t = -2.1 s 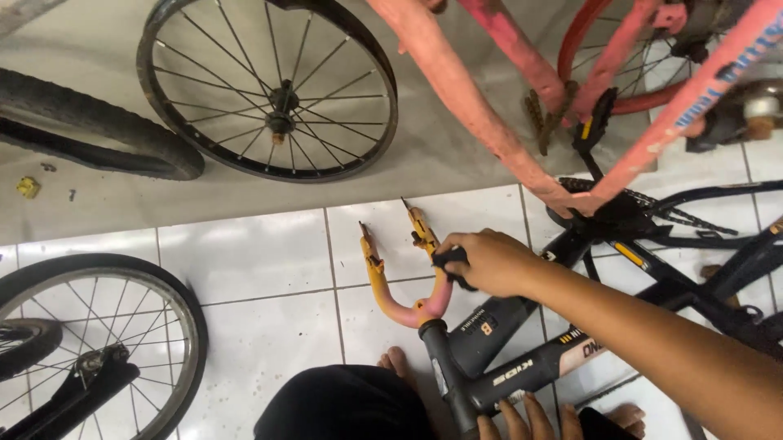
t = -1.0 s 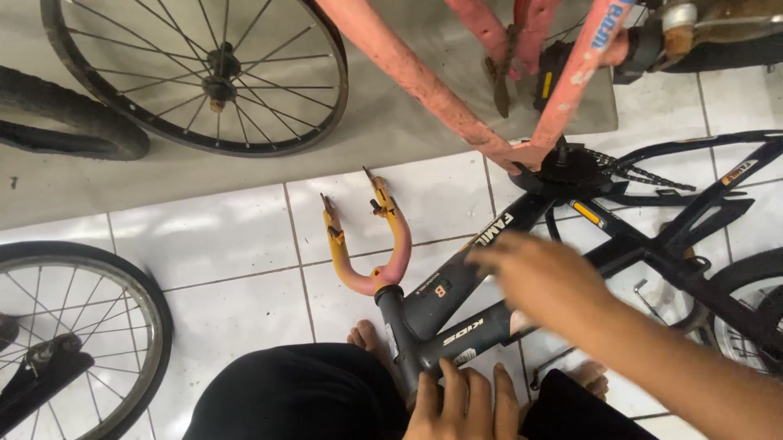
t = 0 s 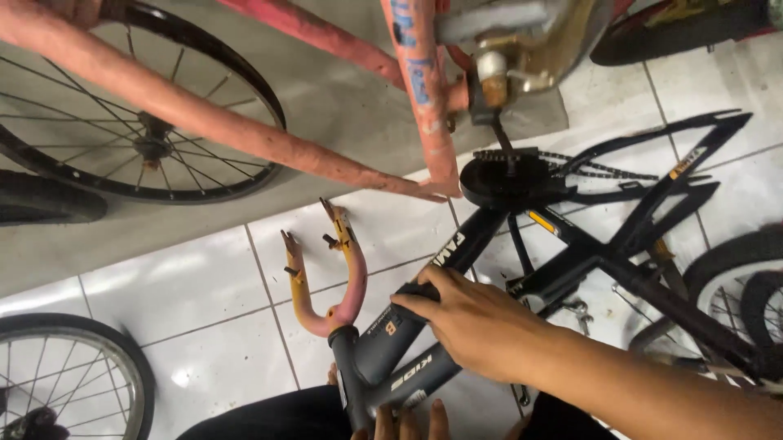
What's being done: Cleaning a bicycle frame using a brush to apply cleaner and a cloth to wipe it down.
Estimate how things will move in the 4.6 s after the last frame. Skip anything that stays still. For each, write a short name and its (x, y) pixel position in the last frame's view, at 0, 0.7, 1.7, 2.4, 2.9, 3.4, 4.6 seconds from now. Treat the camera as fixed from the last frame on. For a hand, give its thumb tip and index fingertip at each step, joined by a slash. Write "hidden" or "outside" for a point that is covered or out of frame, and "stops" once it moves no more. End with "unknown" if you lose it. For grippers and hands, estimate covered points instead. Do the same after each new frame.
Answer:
black cloth: (418, 297) (422, 280) (410, 274) (388, 293) (396, 302) (436, 269) (486, 228)
left hand: (427, 405)/(438, 401) (439, 397)/(455, 391) (497, 409)/(451, 393) (498, 409)/(456, 392) (447, 401)/(457, 394) (471, 432)/(439, 372) (494, 240)/(451, 204)
right hand: (443, 322)/(401, 301) (416, 283)/(412, 261) (416, 269)/(400, 253) (400, 324)/(378, 298) (419, 342)/(387, 320) (461, 298)/(432, 250) (657, 287)/(687, 238)

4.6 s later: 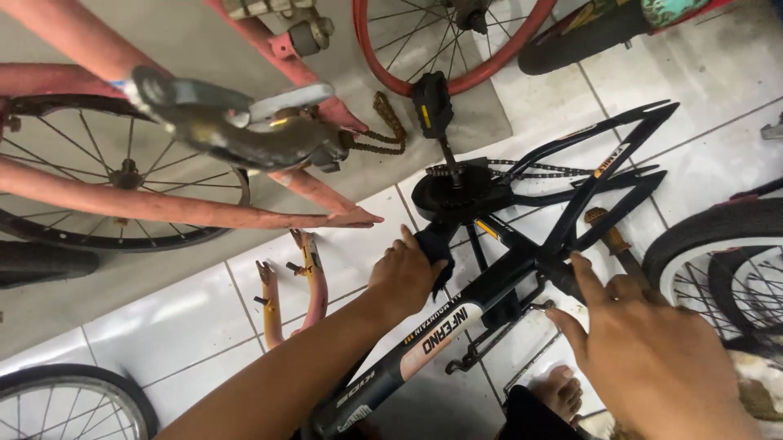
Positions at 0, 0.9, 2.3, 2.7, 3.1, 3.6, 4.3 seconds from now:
black cloth: (434, 251) (444, 242) (395, 299) (435, 252) (424, 261) (392, 306) (436, 245)
left hand: (441, 262)/(401, 229) (452, 246)/(424, 247) (399, 319)/(362, 311) (441, 259)/(411, 266) (429, 274)/(397, 278) (396, 325)/(369, 308) (439, 258)/(413, 252)
right hand: (559, 311)/(591, 260) (549, 293)/(576, 250) (537, 296)/(566, 252) (534, 307)/(563, 265) (535, 301)/(566, 259) (540, 309)/(571, 269) (534, 303)/(563, 266)

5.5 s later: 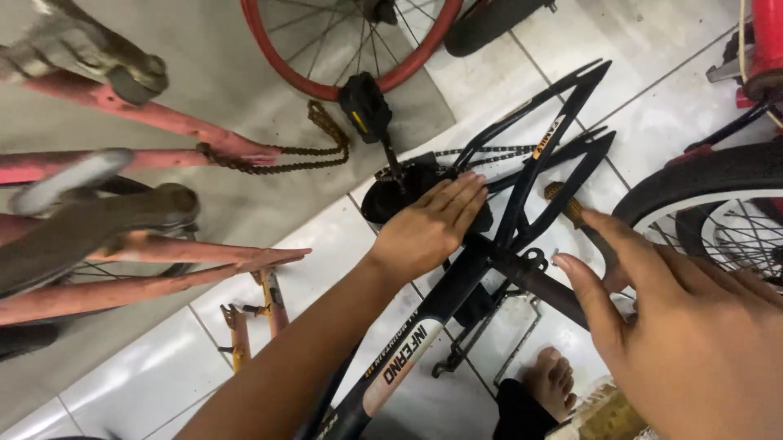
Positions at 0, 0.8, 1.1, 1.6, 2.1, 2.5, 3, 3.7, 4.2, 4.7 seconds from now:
black cloth: (471, 214) (392, 245) (452, 242) (424, 223) (344, 247) (352, 208) (368, 219) (333, 191) (357, 210) (453, 223)
left hand: (461, 222)/(480, 184) (381, 267)/(392, 228) (438, 258)/(453, 214) (414, 251)/(427, 214) (341, 242)/(347, 246) (340, 196)/(347, 206) (372, 230)/(372, 254) (335, 193)/(337, 199) (351, 203)/(358, 218) (430, 244)/(455, 207)
right hand: (585, 257)/(602, 215) (584, 262)/(609, 225) (579, 265)/(609, 225) (575, 269)/(607, 232) (587, 268)/(617, 223) (600, 264)/(629, 218) (607, 251)/(635, 216) (574, 270)/(602, 225) (577, 271)/(612, 225) (568, 272)/(610, 227)

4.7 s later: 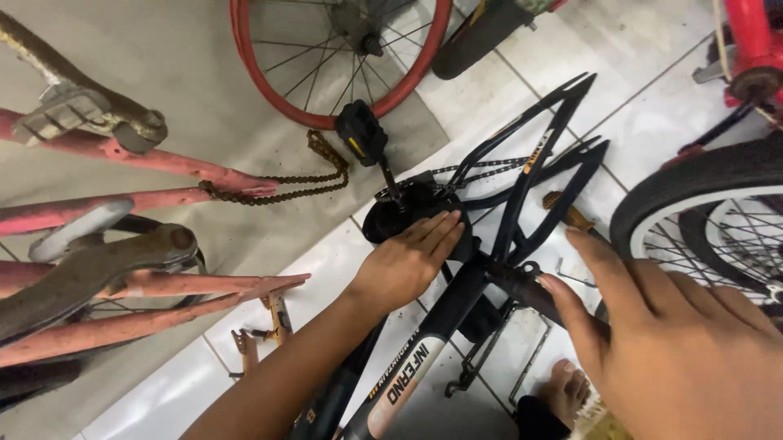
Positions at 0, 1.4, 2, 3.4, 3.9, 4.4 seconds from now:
black cloth: (454, 235) (471, 358) (502, 232) (560, 127) (573, 100) (567, 100)
left hand: (433, 256)/(454, 219) (453, 430)/(456, 369) outside/(502, 413) unknown
right hand: (565, 279)/(603, 234) (526, 392)/(475, 322) (559, 228)/(480, 220) (562, 154)/(541, 134) (566, 129)/(558, 116) (565, 128)/(551, 111)

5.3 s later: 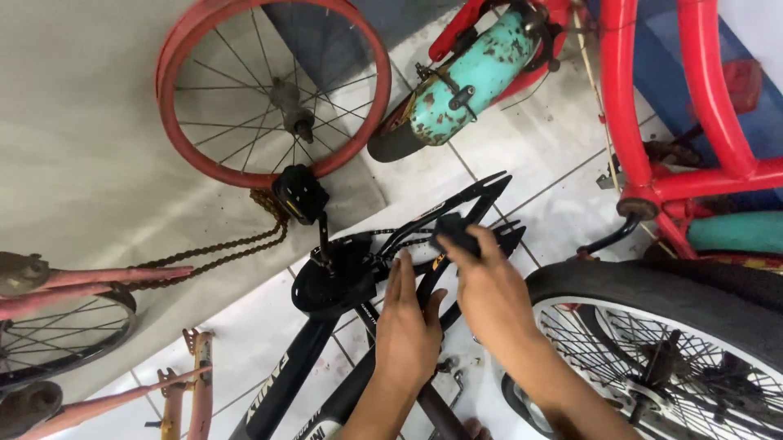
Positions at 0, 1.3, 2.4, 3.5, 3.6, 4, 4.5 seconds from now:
black cloth: (455, 235) (402, 356) (379, 252) (472, 189) (494, 177) (511, 191) (451, 201)
left hand: (442, 299)/(404, 258) (326, 318)/(378, 286) (407, 321)/(407, 328) (416, 328)/(417, 340) (416, 330)/(419, 343) stops
right hand: (470, 273)/(445, 237) (411, 369)/(403, 369) (392, 262)/(371, 250) (472, 201)/(472, 194) (487, 193)/(492, 182) (501, 200)/(505, 195) (457, 213)/(453, 208)

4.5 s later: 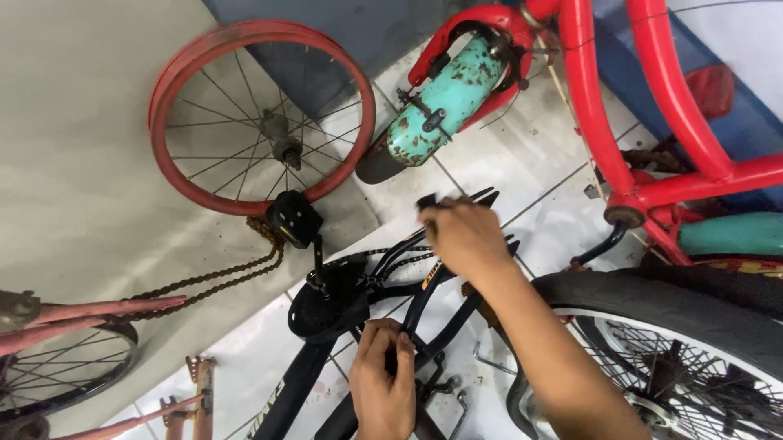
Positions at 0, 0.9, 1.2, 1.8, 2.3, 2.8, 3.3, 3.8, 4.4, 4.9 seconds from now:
black cloth: (431, 207) (470, 188) (477, 182) (461, 193) (374, 257) (362, 263) (364, 267) (353, 312) (379, 405) (350, 397)
left hand: (403, 341)/(407, 357) (405, 343)/(406, 355) (405, 345)/(407, 362) (407, 351)/(411, 365) (400, 347)/(403, 357) (391, 337)/(394, 340) (391, 338)/(394, 342) (373, 369)/(369, 368) outside outside
right hand: (438, 218)/(434, 214) (447, 207)/(460, 199) (455, 207)/(465, 193) (446, 212)/(451, 204) (382, 277)/(373, 262) (372, 280)/(365, 268) (369, 276)/(365, 275) (361, 317)/(346, 305) (393, 423)/(362, 389) (372, 438)/(349, 395)

